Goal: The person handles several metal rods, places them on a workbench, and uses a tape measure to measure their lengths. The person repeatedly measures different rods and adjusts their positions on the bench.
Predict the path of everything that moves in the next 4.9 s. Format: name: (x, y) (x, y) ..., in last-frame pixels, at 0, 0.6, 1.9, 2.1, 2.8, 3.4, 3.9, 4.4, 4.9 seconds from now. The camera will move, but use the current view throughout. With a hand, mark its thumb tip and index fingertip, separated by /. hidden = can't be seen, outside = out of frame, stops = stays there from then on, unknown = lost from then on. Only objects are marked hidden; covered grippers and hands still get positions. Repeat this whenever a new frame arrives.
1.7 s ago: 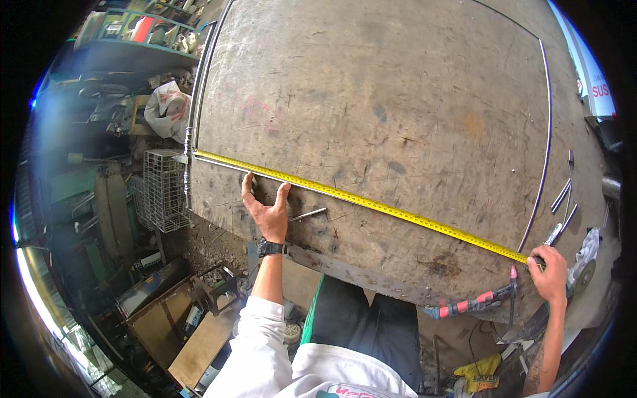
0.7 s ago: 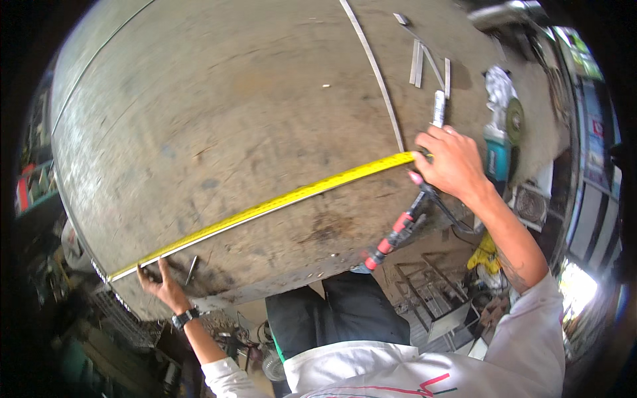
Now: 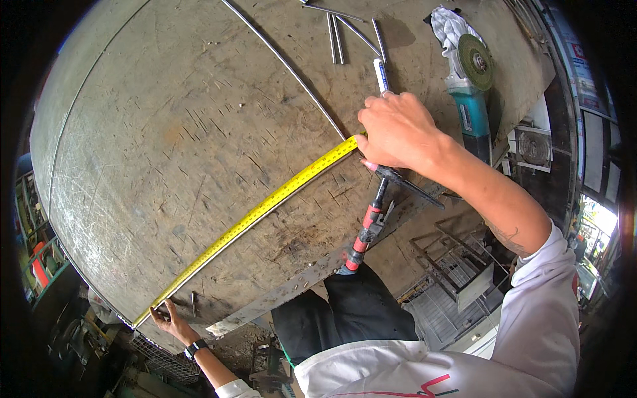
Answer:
right hand: (370, 135)/(377, 129) (365, 142)/(381, 132) (370, 134)/(381, 123) (371, 132)/(380, 123) (375, 132)/(380, 125) (376, 136)/(381, 131) (366, 142)/(383, 131) (380, 145)/(381, 136) (380, 148)/(381, 140)

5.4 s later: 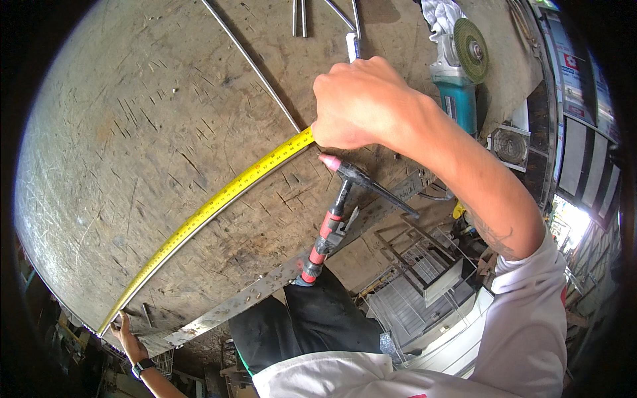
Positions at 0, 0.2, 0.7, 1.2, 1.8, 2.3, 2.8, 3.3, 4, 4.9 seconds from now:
yellow tape measure: (224, 197) (224, 197) (226, 197) (226, 199) (227, 199) (226, 198) (209, 228) (162, 277) (324, 373) (404, 357)
left hand: (121, 312)/(111, 321) (122, 313)/(112, 322) (122, 312)/(112, 321) (122, 313)/(112, 323) (122, 311)/(112, 320) (121, 312)/(114, 323) (134, 306)/(121, 318) (131, 279)/(118, 293) (259, 253)/(238, 221) (388, 319)/(384, 311)
right hand: (336, 128)/(342, 115) (334, 123)/(339, 113) (339, 117)/(349, 107) (339, 119)/(346, 108) (339, 123)/(346, 114) (338, 128)/(348, 116) (333, 130)/(358, 116) (329, 184)/(352, 162) (339, 382)/(332, 371) (410, 354)/(410, 349)

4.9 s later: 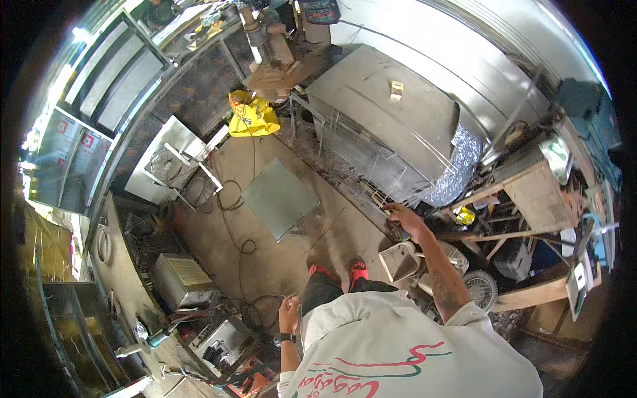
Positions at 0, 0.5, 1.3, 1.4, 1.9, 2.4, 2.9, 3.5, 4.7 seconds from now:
yellow tape measure: (397, 227) (422, 132) (387, 130) (383, 130) (389, 126) (394, 108) (395, 115) (405, 113) outside
rectangular metal rod frame: hidden hidden hidden hidden hidden (371, 134) (368, 130) (348, 166) (230, 77)
bunch of thin metal rod frames: (353, 159) (388, 146) (369, 146) (367, 147) (375, 145) (393, 128) (391, 130) (393, 128) (325, 180)
left hand: (295, 302)/(296, 299) (277, 267)/(281, 269) (332, 281)/(327, 278) (327, 276)/(324, 275) (313, 235)/(312, 238) (383, 128)/(381, 130) (375, 117)/(378, 120) (321, 132)/(326, 135) (244, 160)/(213, 161)
right hand: (388, 221)/(384, 217) (406, 126)/(412, 121) (382, 132)/(384, 130) (378, 135)/(380, 133) (384, 129)/(388, 130) (391, 110)/(395, 111) (391, 116)/(395, 117) (402, 114)/(404, 114) outside

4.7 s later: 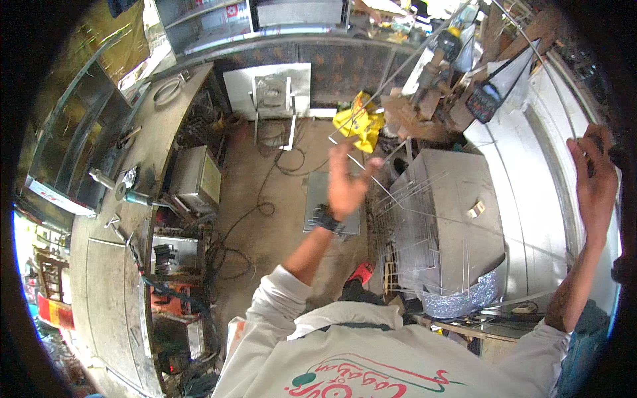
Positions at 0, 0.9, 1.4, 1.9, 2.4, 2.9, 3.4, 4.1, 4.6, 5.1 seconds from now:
yellow tape measure: (591, 164) (102, 159) (74, 179) (132, 237) (131, 236) (166, 259) (168, 269) (154, 288) (185, 278) (160, 304)
rectangular metal rod frame: (458, 129) (162, 214) (93, 293) (136, 311) stops
red and black welding torch: (134, 254) (134, 254) (134, 254) (134, 254) (134, 254) (134, 254) (145, 256) (144, 313) outside outside
short metal rod: hidden (134, 330) (134, 330) (134, 330) (134, 330) (134, 331) (117, 230) (125, 208) stops
left hand: (379, 165)/(357, 141) (86, 325)/(90, 331) unknown

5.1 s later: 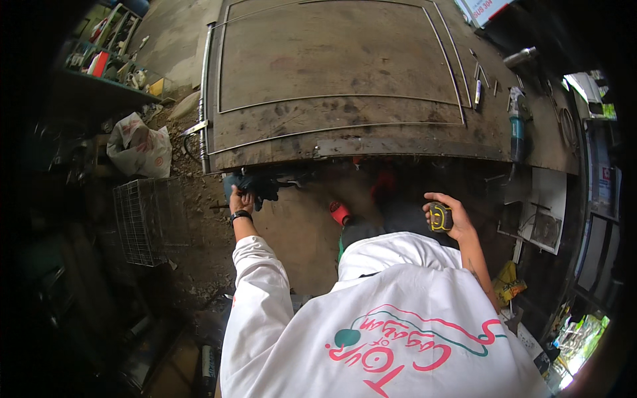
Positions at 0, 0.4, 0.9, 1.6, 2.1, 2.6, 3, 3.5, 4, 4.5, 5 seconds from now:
yellow tape measure: (439, 217) (410, 189) (417, 154) (292, 115) (288, 131) (286, 140) (374, 134) (403, 137) stops
rectangular metal rod frame: (333, 60) (333, 60) (333, 60) (314, 70) (292, 84) (309, 81) (341, 75) (336, 72) (336, 71) (335, 73) (335, 77)
red and black welding torch: (234, 202) (253, 196) (253, 196) (253, 196) (253, 196) hidden hidden hidden hidden hidden hidden
left hand: (232, 185)/(241, 190) (383, 181)/(387, 181) (386, 148)/(387, 150) (319, 129)/(288, 123) (264, 147)/(249, 147) (233, 160)/(219, 161) (214, 172)/(204, 172) (194, 172)/(186, 169) stops
right hand: (439, 194)/(427, 196) (411, 202)/(400, 153) (421, 168)/(406, 147) (338, 115)/(338, 105) (328, 123)/(325, 111) (328, 137)/(329, 124) (454, 126)/(448, 118) (483, 126)/(479, 115) (478, 122)/(477, 117) (473, 120)/(477, 118) (473, 121)/(478, 119)

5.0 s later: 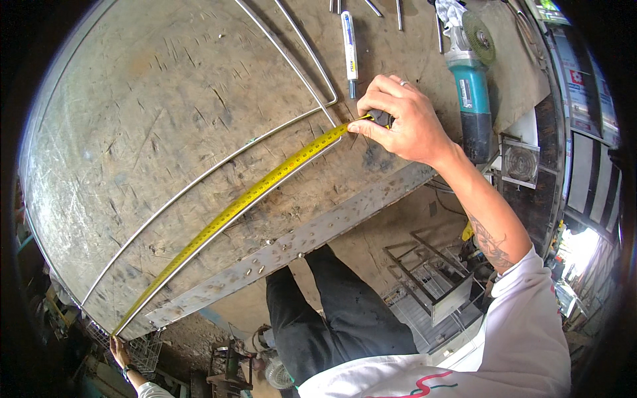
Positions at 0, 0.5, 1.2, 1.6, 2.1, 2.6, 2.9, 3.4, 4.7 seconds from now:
yellow tape measure: (251, 194) (250, 191) (255, 193) (255, 192) (251, 195) (244, 193) (241, 199) (240, 205) (186, 182)
rectangular metal rod frame: (159, 117) (159, 113) (166, 113) (163, 112) (160, 111) (155, 108) (153, 111) (153, 120) (75, 150)
left hand: (112, 334)/(109, 332) (112, 334)/(110, 331) (113, 333)/(112, 332) (115, 334)/(114, 332) (113, 333)/(112, 332) (114, 332)/(111, 330) (112, 331)/(110, 330) (113, 333)/(107, 332) (102, 246)/(88, 237)
right hand: (356, 128)/(370, 115) (355, 125)/(370, 111) (357, 130)/(376, 109) (357, 130)/(378, 111) (359, 132)/(380, 117) (352, 128)/(376, 114) (349, 133)/(376, 117) (353, 133)/(377, 119) (422, 101)/(429, 105)

